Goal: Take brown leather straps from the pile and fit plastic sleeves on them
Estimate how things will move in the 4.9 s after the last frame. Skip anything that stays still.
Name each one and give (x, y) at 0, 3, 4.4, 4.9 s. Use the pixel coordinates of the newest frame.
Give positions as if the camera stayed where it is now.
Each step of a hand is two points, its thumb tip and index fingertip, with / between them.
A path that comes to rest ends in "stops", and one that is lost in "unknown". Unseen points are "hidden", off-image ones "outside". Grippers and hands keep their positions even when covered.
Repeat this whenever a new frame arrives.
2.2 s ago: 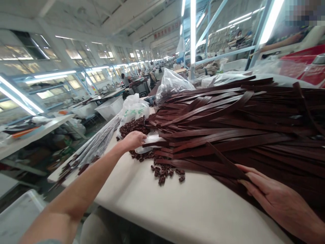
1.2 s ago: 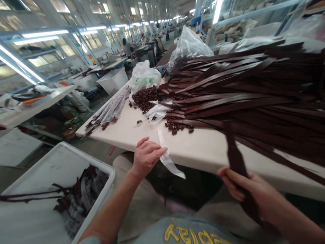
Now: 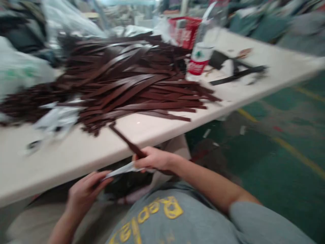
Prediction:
brown leather strap: (140, 154) (112, 191) (115, 179) (84, 193)
clear plastic sleeve: (122, 170) (23, 219) (90, 177) (51, 201)
right hand: (132, 172)/(138, 171) (102, 206)/(124, 201) (121, 181)/(132, 192) (103, 188)/(119, 192)

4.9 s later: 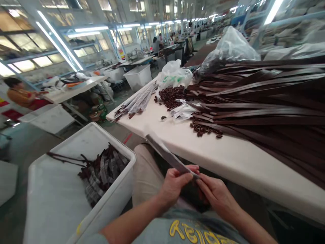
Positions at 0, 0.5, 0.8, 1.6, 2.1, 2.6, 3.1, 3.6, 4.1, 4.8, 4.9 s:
brown leather strap: (183, 169) (184, 176) (181, 168) (179, 169) (180, 168) (183, 171) (184, 172) (199, 183) (197, 178) (196, 175) (195, 175)
clear plastic sleeve: (168, 155) (170, 160) (168, 154) (167, 154) (169, 158) (172, 158) (177, 165) (189, 174) (187, 168) (192, 171) (196, 176)
left hand: (191, 172)/(193, 165) (174, 156)/(178, 158) (181, 161)/(185, 160) (172, 156)/(177, 157) (168, 151)/(171, 150) (183, 162)/(188, 162) (180, 162)/(186, 163) (174, 152)/(179, 155) (194, 172)/(195, 171) (185, 161)/(186, 157) (191, 164)/(192, 163)
right hand: (195, 179)/(199, 194) (193, 182)/(192, 193) (184, 171)/(188, 185) (183, 177)/(182, 183) (183, 174)/(188, 186) (185, 175)/(181, 173) (185, 175)/(185, 179) (210, 196)/(217, 211) (198, 180)/(202, 195) stops

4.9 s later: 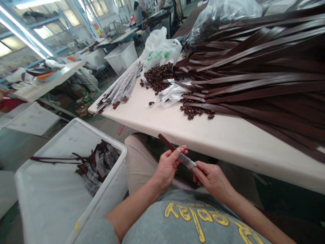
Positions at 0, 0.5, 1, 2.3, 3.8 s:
brown leather strap: (186, 161) (193, 168) (205, 173) (225, 184) (209, 177)
clear plastic sleeve: (187, 161) (204, 174) (218, 180) hidden hidden
left hand: (181, 151)/(183, 149) (174, 150)/(173, 144) (183, 152)/(179, 145) (188, 186)/(197, 190) (200, 170)/(195, 161)
right hand: (191, 167)/(194, 179) (206, 179)/(210, 188) (211, 180)/(219, 192) (241, 186)/(238, 188) (209, 179)/(206, 172)

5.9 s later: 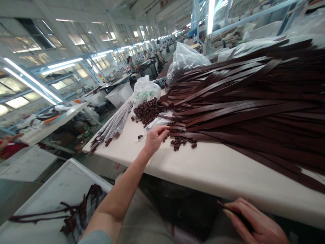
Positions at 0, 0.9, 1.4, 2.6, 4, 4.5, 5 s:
brown leather strap: (238, 216) (209, 204) (211, 209) (203, 216) (192, 219) (189, 212) (170, 192)
clear plastic sleeve: hidden hidden hidden hidden hidden (210, 227) (185, 208)
small brown leather loop: (168, 134) (192, 190) (199, 203) (199, 214) hidden hidden hidden
left hand: (170, 133)/(170, 131) (189, 188)/(188, 182) (207, 215)/(198, 201) (206, 222)/(197, 211) (212, 239)/(200, 224) (193, 218)/(190, 208) (174, 194)/(183, 195)
right hand: (228, 211)/(224, 210) (206, 200)/(202, 203) (205, 206)/(205, 215) (201, 220)/(204, 227) (200, 229)/outside (211, 241)/(211, 243) (185, 221)/(194, 234)

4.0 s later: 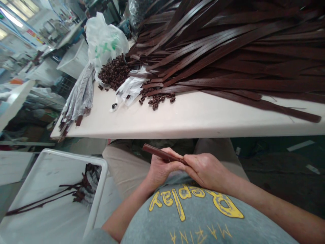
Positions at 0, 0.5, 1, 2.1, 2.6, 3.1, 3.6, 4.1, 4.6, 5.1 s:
brown leather strap: (174, 159) (172, 154) (153, 145) (105, 169) hidden hidden hidden hidden hidden hidden
clear plastic sleeve: hidden (188, 159) (167, 153) (99, 165) hidden hidden hidden hidden hidden hidden
brown leather strap: hidden hidden hidden hidden hidden (217, 82) (229, 86) (230, 147) (184, 155) (186, 154)
left hand: (189, 166)/(180, 160) (174, 157)/(172, 152) (156, 145)/(165, 144) (74, 166)/(91, 136) unknown
right hand: (181, 163)/(188, 170) (189, 167)/(189, 169) (168, 161)/(176, 168) unknown

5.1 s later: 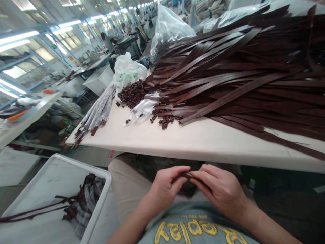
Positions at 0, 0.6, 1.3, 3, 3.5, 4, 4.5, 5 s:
brown leather strap: (192, 176) (207, 164) (212, 157) (278, 228) (228, 200) (225, 200) (232, 201) (211, 196)
small brown leather loop: hidden hidden (166, 135) hidden hidden hidden (222, 195) (202, 189)
left hand: (187, 177)/(191, 169) (165, 136)/(167, 134) (165, 135)/(167, 134) unknown
right hand: (193, 177)/(191, 178) (202, 163)/(199, 165) (204, 154)/(202, 156) (202, 201)/(200, 188) (217, 199)/(213, 188) (224, 209)/(220, 199) (221, 205)/(219, 198) (208, 202)/(214, 206)

